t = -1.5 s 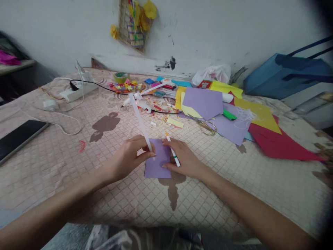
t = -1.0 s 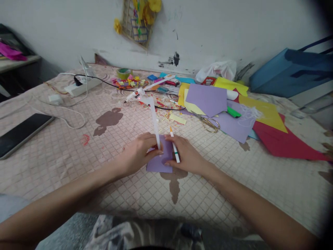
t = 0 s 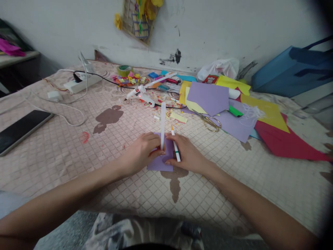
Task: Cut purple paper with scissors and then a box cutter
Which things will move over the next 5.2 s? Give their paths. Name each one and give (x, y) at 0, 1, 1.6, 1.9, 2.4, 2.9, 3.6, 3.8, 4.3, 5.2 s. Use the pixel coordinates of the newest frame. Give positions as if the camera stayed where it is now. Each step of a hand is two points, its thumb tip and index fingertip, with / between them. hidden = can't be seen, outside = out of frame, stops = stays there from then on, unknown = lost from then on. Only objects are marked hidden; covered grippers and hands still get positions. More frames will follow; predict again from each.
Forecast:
translucent hot glue stick: (163, 126) (156, 126) (159, 126) (160, 127) (164, 128) (153, 119) (163, 126) (164, 126) (169, 125) (176, 125)
white marker with orange tip and green band: (176, 146) (176, 147) (176, 146) (176, 146) (193, 144) (173, 148) (173, 148) (174, 147) (183, 137) (176, 135)
right hand: (165, 165)/(165, 139) (166, 166)/(166, 140) (166, 166)/(165, 140) (166, 165)/(166, 140) (182, 139)/(176, 136) (164, 162)/(166, 140) (165, 162)/(166, 141) (165, 159)/(167, 140) (175, 137)/(176, 143) (164, 136)/(166, 143)

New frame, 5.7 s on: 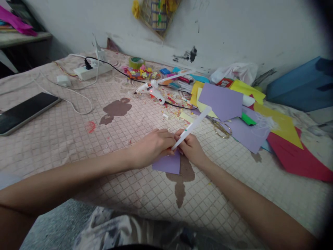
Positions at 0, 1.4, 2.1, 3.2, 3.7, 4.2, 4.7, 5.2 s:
white marker with orange tip and green band: (182, 135) (190, 143) (193, 158) (186, 176) (179, 180) (198, 153) (192, 151) (191, 148)
right hand: (173, 137)/(174, 143) (180, 143)/(179, 152) (182, 156)/(178, 159) (176, 169)/(172, 168) (170, 171)/(166, 169) (189, 152)/(184, 155) (183, 150)/(181, 156) (182, 147)/(179, 152)

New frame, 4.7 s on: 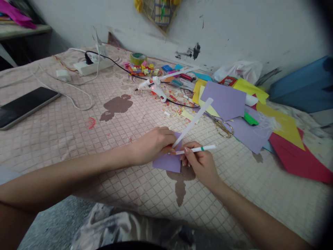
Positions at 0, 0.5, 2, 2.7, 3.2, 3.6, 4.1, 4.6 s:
translucent hot glue stick: (193, 123) (193, 124) (195, 122) (196, 122) (195, 122) (192, 121) (190, 121) (186, 119)
white marker with orange tip and green band: (194, 150) (193, 146) (178, 126) (174, 125) (170, 124) (163, 125) (170, 121) (203, 157)
right hand: (184, 149)/(182, 154) (183, 145)/(181, 150) (168, 135)/(172, 139) (166, 136)/(170, 138) (165, 139)/(166, 141) (161, 141)/(165, 141) (164, 131)/(167, 131) (186, 157)/(185, 157)

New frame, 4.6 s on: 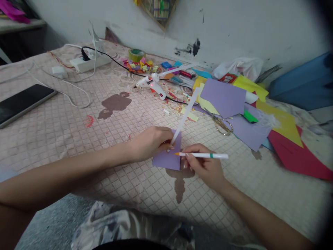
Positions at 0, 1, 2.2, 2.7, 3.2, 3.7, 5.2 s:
translucent hot glue stick: (185, 116) (187, 116) (188, 117) (188, 117) (189, 116) (187, 117) (170, 117)
white marker with orange tip and green band: (202, 155) (193, 161) (190, 170) (185, 174) (179, 180) (196, 182) (185, 157)
right hand: (186, 155)/(184, 155) (179, 158)/(176, 158) (177, 164)/(173, 161) (176, 164)/(170, 162) (173, 167)/(166, 163) (182, 167)/(178, 164) (175, 159)/(174, 145)

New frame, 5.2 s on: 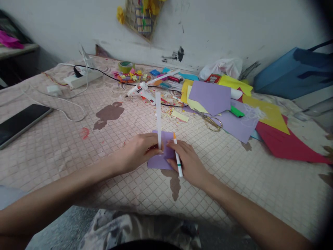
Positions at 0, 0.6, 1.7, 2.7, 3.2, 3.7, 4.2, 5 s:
translucent hot glue stick: (159, 121) (165, 126) (169, 128) (160, 128) (158, 125) (161, 127) (157, 127) (165, 129)
white marker with orange tip and green band: (177, 156) (177, 156) (191, 144) (178, 154) (174, 158) (174, 158) (184, 151) (185, 145)
right hand: (169, 160)/(166, 147) (169, 160)/(166, 148) (177, 147)/(176, 148) (170, 156)/(166, 146) (165, 169)/(162, 153) (165, 169)/(163, 151) (173, 154)/(169, 142) (172, 149)/(173, 151)

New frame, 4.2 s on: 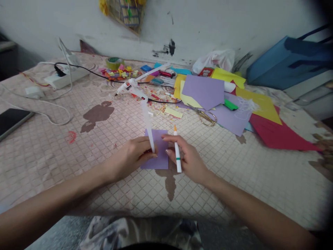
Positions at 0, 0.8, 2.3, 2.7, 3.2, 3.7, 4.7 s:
translucent hot glue stick: (149, 126) (156, 128) (169, 128) (170, 128) (168, 126) stops
white marker with orange tip and green band: (177, 150) (179, 143) (173, 138) (168, 137) (166, 138) (171, 138) (179, 156)
right hand: (167, 153)/(162, 141) (166, 148)/(166, 150) (161, 149)/(161, 151) (159, 149)/(159, 149) (157, 151)/(159, 150) (161, 151)/(160, 151) (163, 159)/(165, 161)

